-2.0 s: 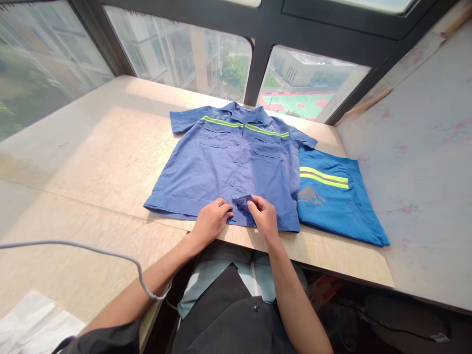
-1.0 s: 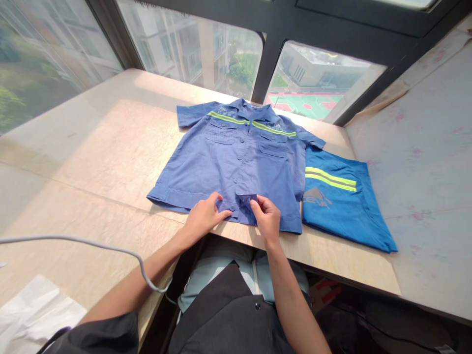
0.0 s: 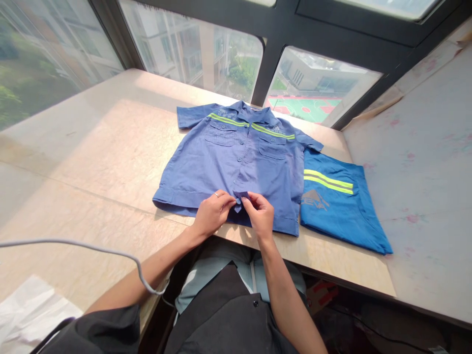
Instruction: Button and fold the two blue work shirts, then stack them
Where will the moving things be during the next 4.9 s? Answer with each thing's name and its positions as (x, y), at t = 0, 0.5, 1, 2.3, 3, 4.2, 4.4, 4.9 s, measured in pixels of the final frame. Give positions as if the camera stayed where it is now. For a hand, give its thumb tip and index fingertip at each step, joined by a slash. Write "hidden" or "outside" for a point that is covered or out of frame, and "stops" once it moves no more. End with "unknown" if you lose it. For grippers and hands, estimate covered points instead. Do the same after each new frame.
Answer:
right hand: (244, 198)/(243, 194) (242, 200)/(241, 196) (242, 202)/(241, 198) (243, 204)/(241, 195) (240, 203)/(237, 202) (241, 204)/(238, 208) stops

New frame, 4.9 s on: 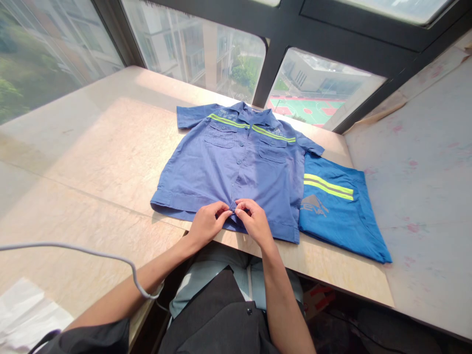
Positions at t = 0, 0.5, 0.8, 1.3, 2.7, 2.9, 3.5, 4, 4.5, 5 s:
left hand: (231, 212)/(230, 214) (232, 212)/(229, 217) (233, 211)/(231, 218) (233, 212)/(233, 214) (230, 211)/(231, 205) (230, 212)/(231, 207) (225, 217)/(229, 213) (226, 219)/(227, 219) (225, 218)/(227, 221) (225, 221)/(230, 207)
right hand: (239, 210)/(237, 214) (239, 207)/(237, 210) (239, 206)/(236, 210) (238, 208)/(235, 209) (238, 211)/(235, 211) (236, 213)/(232, 210) (230, 215)/(228, 210) (231, 213)/(229, 216) (229, 214)/(230, 216) (236, 232)/(234, 210)

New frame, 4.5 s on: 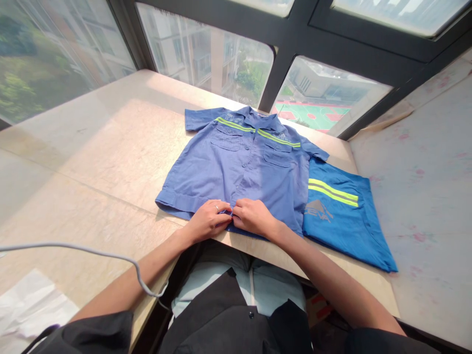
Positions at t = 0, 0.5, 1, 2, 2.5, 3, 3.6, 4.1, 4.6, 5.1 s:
left hand: (230, 219)/(231, 222) (230, 222)/(235, 209) (209, 214)/(211, 218) (236, 196)/(238, 192) (238, 200)/(238, 199) (238, 199)/(239, 201) (242, 197)/(241, 199) (244, 198)/(242, 198) (248, 200)/(243, 199) (240, 204)/(243, 202)
right hand: (234, 215)/(235, 218) (240, 234)/(239, 212) (262, 229)/(257, 231) (249, 201)/(236, 186) (252, 198)/(247, 201) (252, 198)/(247, 200) (249, 199)/(245, 200) (249, 201)/(240, 194) (248, 200)/(241, 195) (246, 199)/(242, 199)

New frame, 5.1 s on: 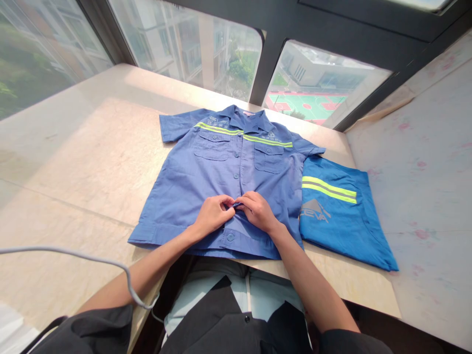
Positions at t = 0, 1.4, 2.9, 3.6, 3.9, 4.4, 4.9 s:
left hand: (232, 210)/(235, 207) (231, 204)/(231, 209) (224, 241)/(224, 211) (228, 196)/(228, 191) (231, 177)/(233, 176) (234, 176)/(230, 180) (236, 173)/(234, 175)
right hand: (238, 204)/(234, 204) (237, 209)/(237, 206) (242, 256)/(244, 213) (254, 216)/(246, 202) (244, 183)/(233, 174) (241, 175)/(236, 177) (243, 176)/(238, 176)

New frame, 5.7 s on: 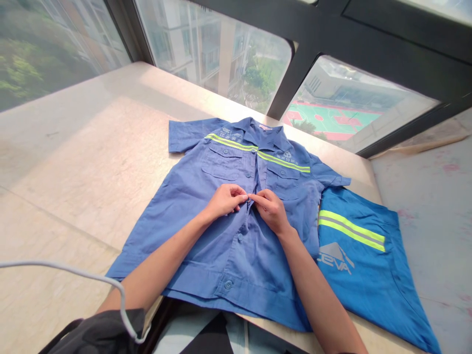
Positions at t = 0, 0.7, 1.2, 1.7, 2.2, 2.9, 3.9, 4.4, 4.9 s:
blue short-sleeved button-up work shirt: (246, 199) (246, 199) (247, 201) (245, 200) (245, 201) (244, 200) (243, 202) (240, 191) (243, 190)
left hand: (247, 197)/(246, 199) (247, 198)/(246, 199) (248, 207)/(248, 200) (243, 202)/(250, 201) (244, 203)/(248, 203) (241, 203)/(244, 195) (239, 200)/(249, 186) (241, 192)/(245, 181) (218, 267)/(230, 250)
right hand: (256, 199)/(246, 196) (254, 200)/(244, 197) (252, 200)/(245, 199) (253, 199)/(245, 200) (252, 198)/(249, 193) (246, 205)/(245, 200) (245, 236)/(252, 207) (245, 267)/(249, 235) (243, 285)/(243, 263)

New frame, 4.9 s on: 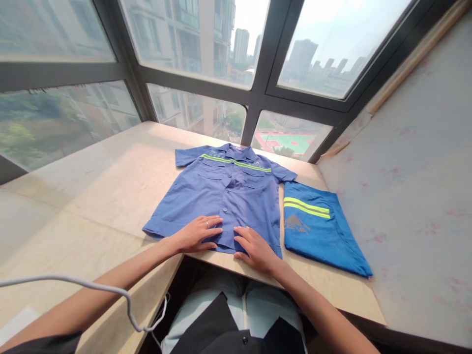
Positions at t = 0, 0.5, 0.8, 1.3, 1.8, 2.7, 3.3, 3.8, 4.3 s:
left hand: (215, 242)/(223, 231) (210, 244)/(209, 247) (200, 253)/(204, 232) (175, 249)/(175, 229) (182, 247)/(175, 239) (232, 188)/(226, 188) (228, 187)/(228, 185) (228, 189)/(231, 187) (231, 185)/(232, 186)
right hand: (234, 254)/(234, 239) (251, 250)/(247, 251) (254, 263)/(248, 252) (255, 275)/(247, 254) (253, 285)/(246, 260) (255, 267)/(248, 256) (241, 201)/(237, 197) (236, 187)/(226, 184) (239, 185)/(236, 186)

